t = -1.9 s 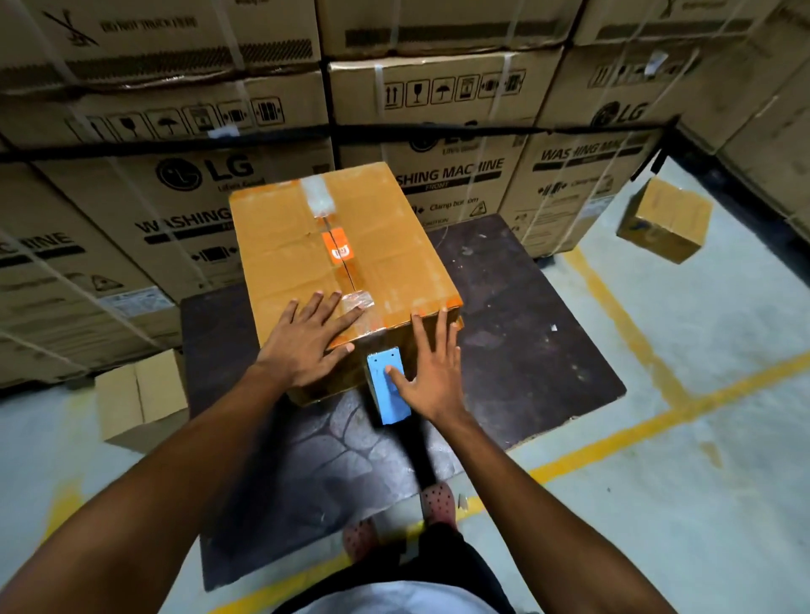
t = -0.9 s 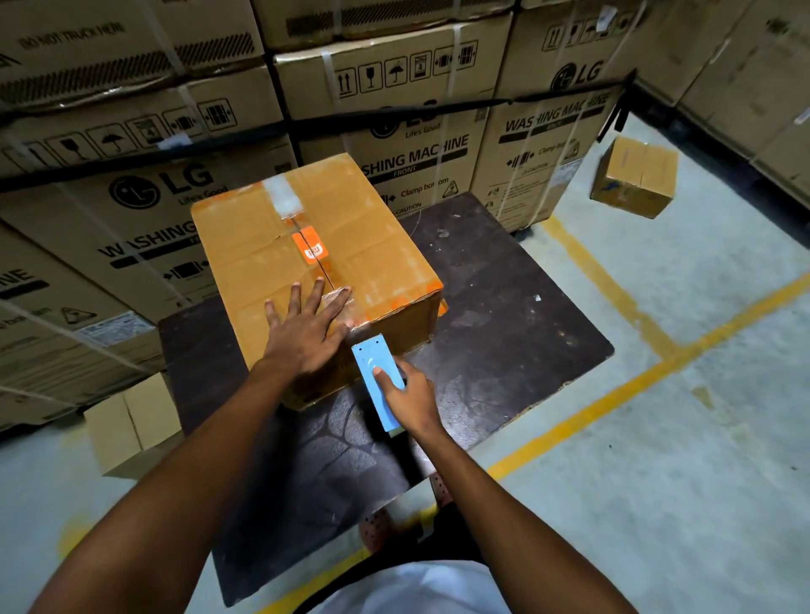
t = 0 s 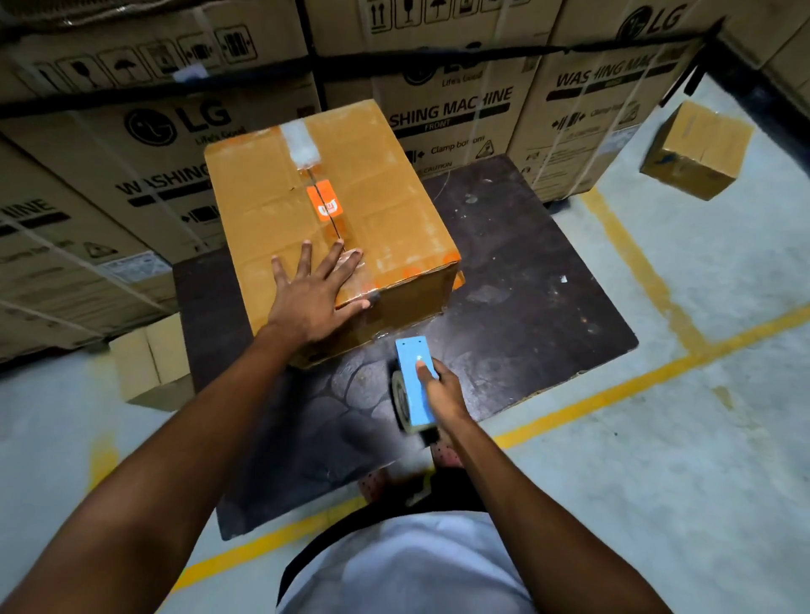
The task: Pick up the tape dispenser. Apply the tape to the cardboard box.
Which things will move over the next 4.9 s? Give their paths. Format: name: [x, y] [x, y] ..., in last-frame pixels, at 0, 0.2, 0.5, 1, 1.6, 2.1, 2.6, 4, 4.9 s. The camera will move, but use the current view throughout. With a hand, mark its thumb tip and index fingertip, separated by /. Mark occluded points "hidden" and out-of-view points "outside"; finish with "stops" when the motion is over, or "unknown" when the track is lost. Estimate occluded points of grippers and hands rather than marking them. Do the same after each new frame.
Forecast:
blue tape dispenser with clear tape roll: [413, 385] [410, 372] [409, 352] [415, 336] [391, 294] [367, 286] [367, 277] [364, 239] [362, 235]
left hand: [367, 299]/[355, 252] [371, 298]/[355, 250] [375, 295]/[355, 249] [364, 298]/[352, 250] [349, 235]/[352, 216] [332, 242]/[328, 231] [335, 221]/[324, 190] [321, 197]/[302, 175] [362, 242]/[356, 216]
right hand: [420, 363]/[416, 365] [414, 352]/[411, 346] [413, 334]/[411, 326] [402, 322]/[422, 309] [402, 250]/[377, 269] [378, 237]/[343, 260] [380, 228]/[340, 261] [350, 176]/[348, 177] [332, 177]/[345, 189]

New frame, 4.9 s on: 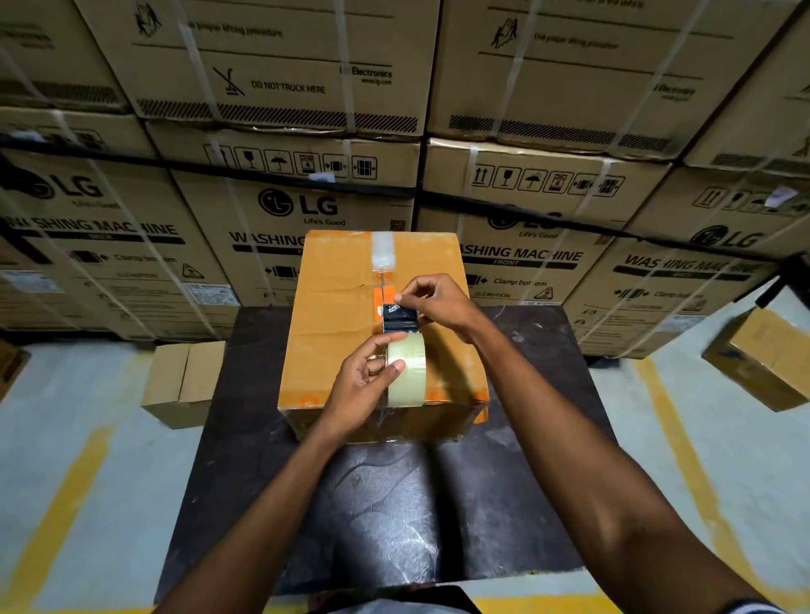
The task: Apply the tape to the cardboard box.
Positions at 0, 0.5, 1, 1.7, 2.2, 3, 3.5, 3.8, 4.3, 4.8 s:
blue tape dispenser with clear tape roll: [404, 357] [379, 351] [367, 352] [366, 351] [368, 352] [368, 350] [368, 350] [368, 351] [363, 353] [371, 349]
left hand: [402, 361]/[404, 337] [375, 351]/[381, 333] [370, 352]/[371, 335] [365, 350]/[368, 334] [368, 352]/[370, 347] [368, 381]/[372, 366] [368, 368]/[349, 349] [340, 307]/[336, 296] [360, 295]/[361, 293] [357, 291]/[358, 288]
right hand: [398, 295]/[404, 306] [379, 294]/[383, 298] [366, 295]/[370, 300] [356, 287]/[360, 299] [360, 298]/[367, 299] [358, 279]/[366, 281] [359, 280]/[367, 279] [355, 283]/[366, 280] [368, 286]/[382, 270] [389, 273]/[385, 277]

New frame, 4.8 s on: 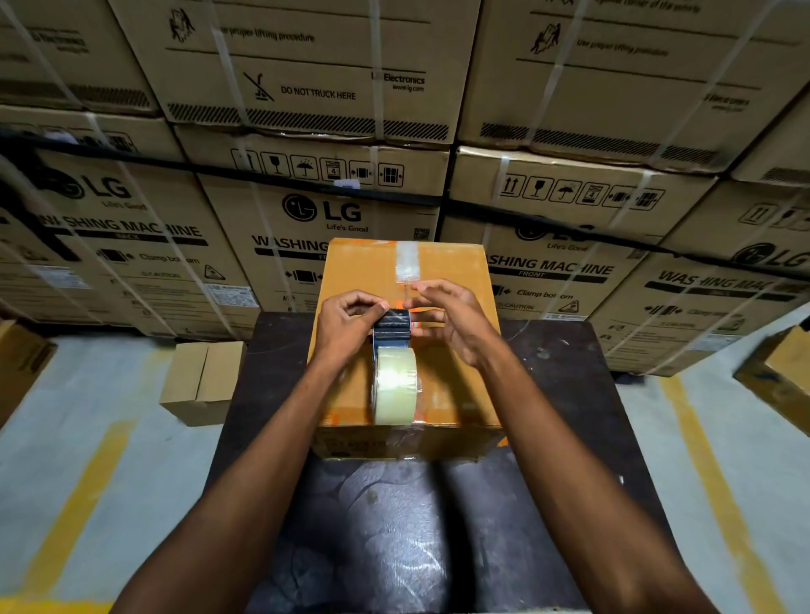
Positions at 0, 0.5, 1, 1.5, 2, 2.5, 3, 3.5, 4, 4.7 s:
right hand: [417, 290]/[412, 293] [410, 305]/[414, 299] [416, 300]/[412, 299] [411, 302]/[409, 298] [413, 303]/[409, 298] [413, 306]/[408, 297] [411, 306]/[404, 298] [409, 304]/[406, 293] [416, 293]/[420, 290] [402, 298]/[399, 302]

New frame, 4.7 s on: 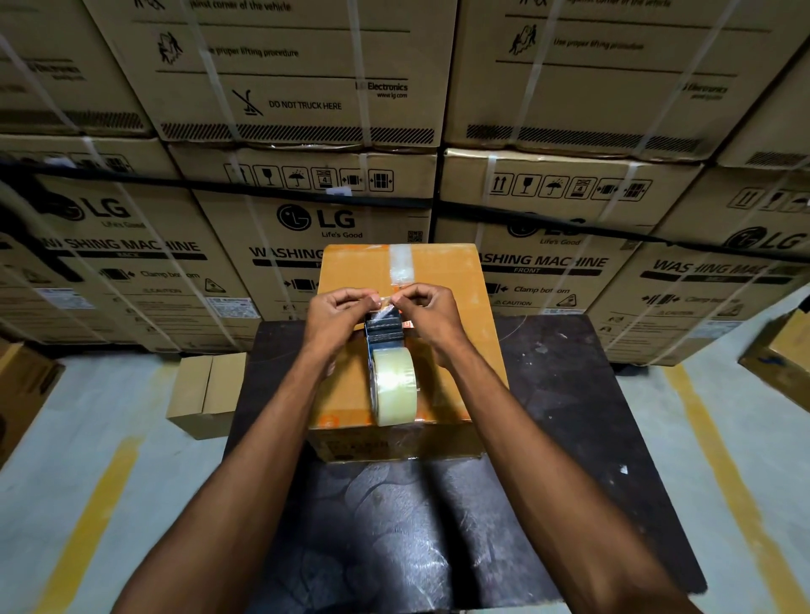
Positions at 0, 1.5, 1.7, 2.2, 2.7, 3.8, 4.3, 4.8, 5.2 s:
right hand: [395, 299]/[392, 303] [403, 295]/[399, 302] [401, 295]/[399, 303] [404, 294]/[398, 305] [405, 291]/[397, 305] [411, 295]/[402, 307] [416, 313]/[405, 310] [389, 357]/[397, 344] [397, 348]/[404, 344]

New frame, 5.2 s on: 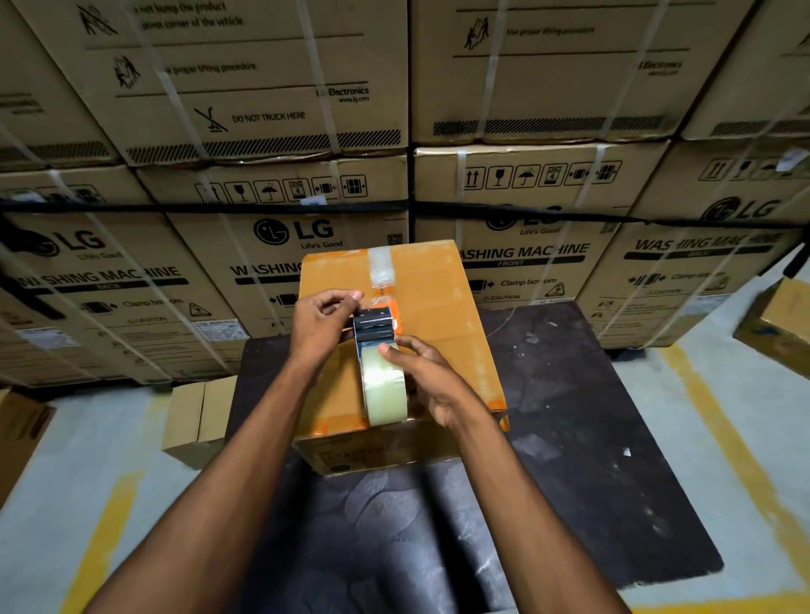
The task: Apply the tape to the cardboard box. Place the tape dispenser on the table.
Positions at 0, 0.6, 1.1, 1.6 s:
blue tape dispenser with clear tape roll: [380, 368] [483, 330] [533, 335] [507, 389]
left hand: [358, 295]/[362, 296] [463, 272]/[462, 257] [498, 324]/[476, 286] [489, 342]/[469, 312]
right hand: [378, 346]/[386, 342] [488, 313]/[483, 303] [536, 322]/[537, 315] [508, 369]/[506, 379]

